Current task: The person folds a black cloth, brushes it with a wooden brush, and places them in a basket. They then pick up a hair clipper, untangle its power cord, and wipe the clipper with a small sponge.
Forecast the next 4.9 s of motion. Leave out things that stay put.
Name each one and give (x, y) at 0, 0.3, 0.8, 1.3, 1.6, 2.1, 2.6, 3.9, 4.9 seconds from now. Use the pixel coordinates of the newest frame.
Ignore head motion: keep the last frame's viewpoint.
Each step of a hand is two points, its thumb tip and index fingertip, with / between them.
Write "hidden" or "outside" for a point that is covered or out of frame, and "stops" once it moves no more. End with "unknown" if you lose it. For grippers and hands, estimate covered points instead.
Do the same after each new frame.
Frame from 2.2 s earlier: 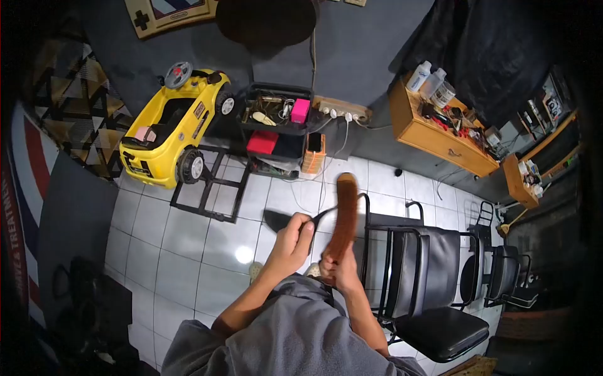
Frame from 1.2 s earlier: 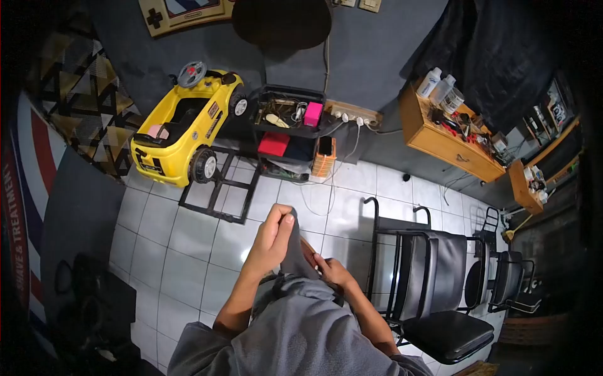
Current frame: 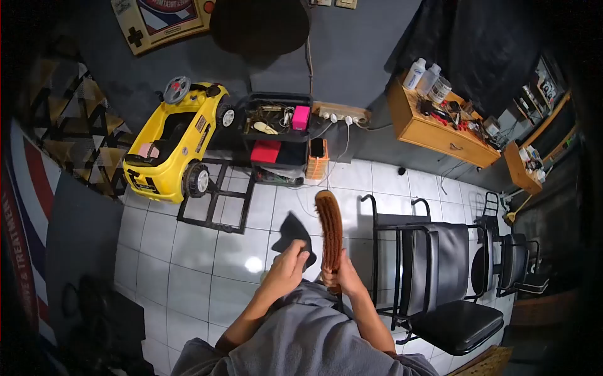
black cloth: (293, 232) (305, 255) (313, 264) (310, 249) (288, 221) (263, 238) (304, 243) (272, 210) (282, 212)
wooden brush: (331, 230) (320, 262) (320, 242) (340, 233) (316, 234) (328, 234) (320, 251) (311, 231) (314, 252)
left hand: (305, 254)/(303, 247) (300, 258)/(302, 250) (312, 250)/(315, 248) (308, 244)/(304, 240) (303, 227)/(302, 222) (297, 228)/(297, 216) (296, 222)/(301, 216) (308, 247)/(281, 200) (294, 235)/(253, 186)
right hand: (339, 247)/(323, 270) (324, 269)/(337, 273) (330, 257)/(329, 270) (349, 250)/(341, 269) (330, 258)/(324, 277) (343, 250)/(343, 266) (325, 258)/(332, 272) (327, 256)/(320, 268) (326, 261)/(329, 275)

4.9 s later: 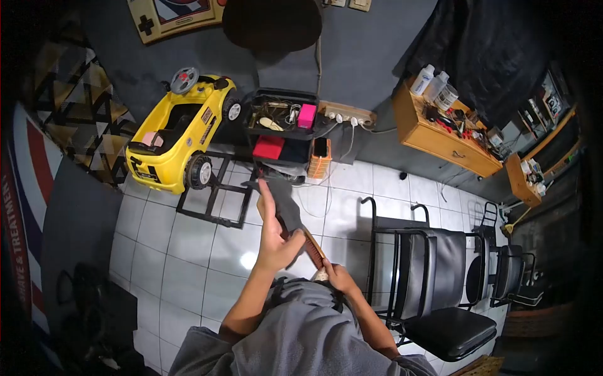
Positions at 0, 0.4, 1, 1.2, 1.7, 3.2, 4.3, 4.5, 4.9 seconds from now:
black cloth: (286, 207) (289, 213) (270, 211) (261, 197) (270, 208) (278, 233) (329, 250) (313, 245) (314, 253)
wooden brush: (314, 250) (338, 223) (320, 222) (305, 224) (324, 225) (343, 232) (322, 229) (331, 251) (331, 236)
left hand: (297, 230)/(259, 179) (294, 226)/(256, 185) (275, 217)/(238, 184) (276, 209)/(233, 182) (280, 217)/(239, 183) (316, 256)/(302, 203) (322, 252)/(329, 238) (310, 250)/(313, 237) (332, 244)/(327, 238)
right hand: (325, 259)/(327, 274) (343, 248)/(332, 269) (332, 242)/(324, 263) (318, 249)/(309, 266) (337, 242)/(332, 262) (351, 251)/(341, 266) (337, 254)/(332, 265) (341, 262)/(342, 276) (340, 259)/(334, 272)

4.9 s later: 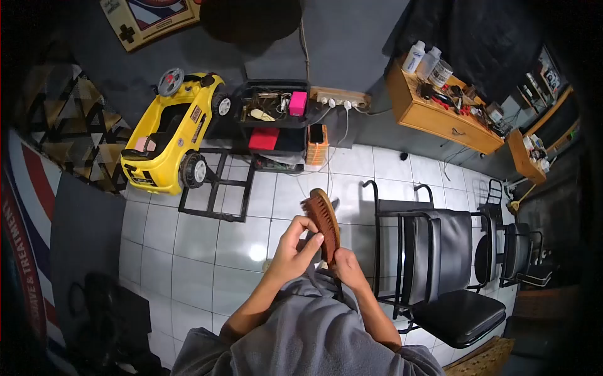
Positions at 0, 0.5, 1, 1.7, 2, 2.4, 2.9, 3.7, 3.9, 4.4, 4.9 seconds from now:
black cloth: (303, 246) (297, 259) (301, 252) (295, 236) (288, 213) (293, 198) (292, 207) (277, 194) (282, 199) (275, 197) (265, 217)
wooden brush: (324, 226) (337, 217) (323, 247) (310, 228) (327, 211) (312, 225) (333, 213) (312, 217) (310, 234) (335, 208) (321, 225)
left hand: (321, 236)/(316, 230) (300, 243)/(300, 242) (298, 244)/(304, 238) (286, 212)/(284, 189) (301, 225)/(282, 186) (303, 219)/(281, 176) (300, 224)/(274, 177) (291, 221)/(253, 170) (285, 210)/(246, 161) (278, 205)/(233, 169) (266, 220)/(224, 191)
right hand: (335, 249)/(330, 263) (348, 238)/(345, 255) (325, 252)/(336, 261) (323, 242)/(325, 256) (342, 229)/(335, 251) (323, 239)/(320, 258) (343, 235)/(332, 254) (329, 240)/(320, 257) (315, 241)/(313, 251) (341, 234)/(331, 253) (328, 243)/(332, 257)

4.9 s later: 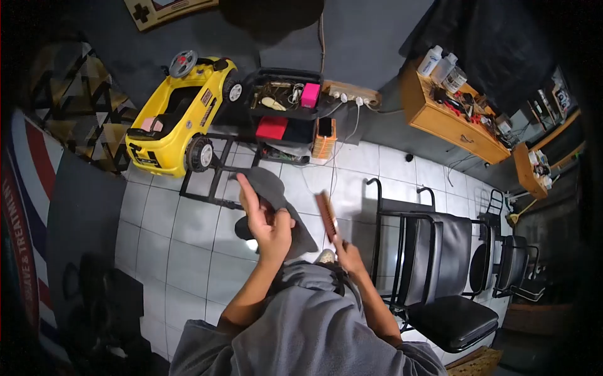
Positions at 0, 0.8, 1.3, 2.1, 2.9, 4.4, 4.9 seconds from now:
black cloth: (279, 205) (306, 252) (288, 252) (275, 202) (282, 187) (296, 188) (307, 248)
wooden brush: (328, 218) (305, 219) (296, 222) (332, 192) (384, 246) (370, 272) (334, 218)
left hand: (279, 208)/(238, 175) (271, 258)/(262, 232) (287, 260)/(291, 250) (229, 200)/(236, 191) (251, 213)/(261, 201) (265, 220)/(278, 207) (298, 262)/(299, 252)
right hand: (335, 237)/(336, 252) (329, 249)/(328, 244) (319, 256)/(322, 252) (339, 219)/(341, 205) (355, 221)/(354, 211) (361, 229)/(358, 214) (348, 242)/(343, 231)

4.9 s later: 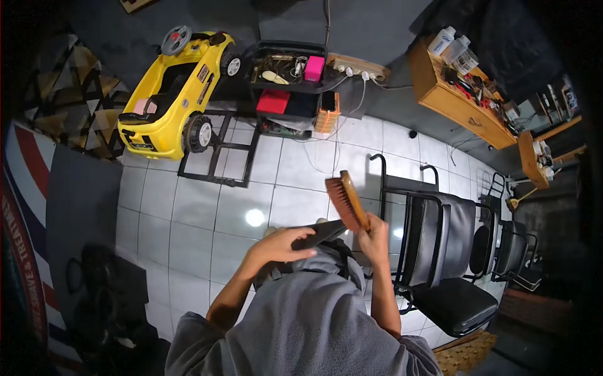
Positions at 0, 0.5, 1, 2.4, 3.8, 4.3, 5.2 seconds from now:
black cloth: (320, 234) (354, 207) (352, 213) (355, 219) (329, 178) (310, 199) (312, 204)
wooden brush: (349, 202) (397, 173) (357, 189) (350, 193) (372, 185) (333, 204) (351, 184)
left hand: (312, 250)/(311, 238) (347, 232)/(342, 229) (359, 203)/(357, 205) (355, 218)/(353, 214) (341, 195)/(337, 193) (307, 172)/(310, 173) (303, 185)/(305, 181)
right hand: (364, 228)/(358, 216) (390, 203)/(392, 193) (359, 215)/(348, 228) (365, 216)/(353, 230) (376, 208)/(362, 228) (348, 218)/(345, 236) (358, 210)/(349, 225)

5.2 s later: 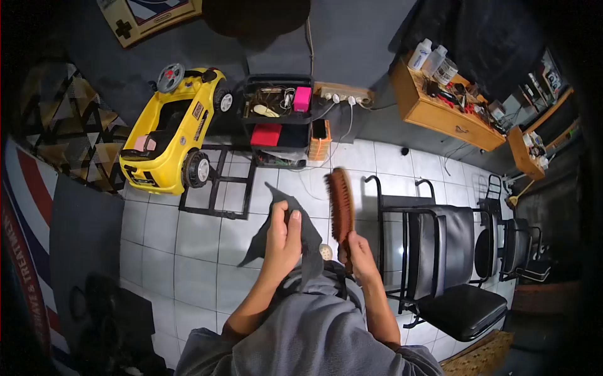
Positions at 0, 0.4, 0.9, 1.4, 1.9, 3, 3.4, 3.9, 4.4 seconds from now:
black cloth: (303, 230) (298, 223) (307, 212) (261, 233) (305, 233) (297, 224) (289, 166) (304, 202) (308, 204)
wooden brush: (341, 209) (317, 239) (335, 209) (332, 227) (318, 229) (322, 225) (308, 210) (333, 211) hidden
left hand: (294, 213)/(296, 210) (287, 202)/(293, 198) (298, 202)/(299, 193) (285, 197)/(283, 189) (294, 197)/(294, 192) (284, 194)/(274, 178) (303, 212)/(282, 170) (313, 219)/(277, 174) (309, 218)/(285, 165)
right hand: (350, 232)/(343, 247) (326, 249)/(328, 257) (344, 236)/(330, 254) (348, 242)/(350, 256) (330, 241)/(331, 250) (336, 239)/(340, 250) (328, 233)/(327, 246) (342, 229)/(340, 245) (326, 247)/(336, 254)

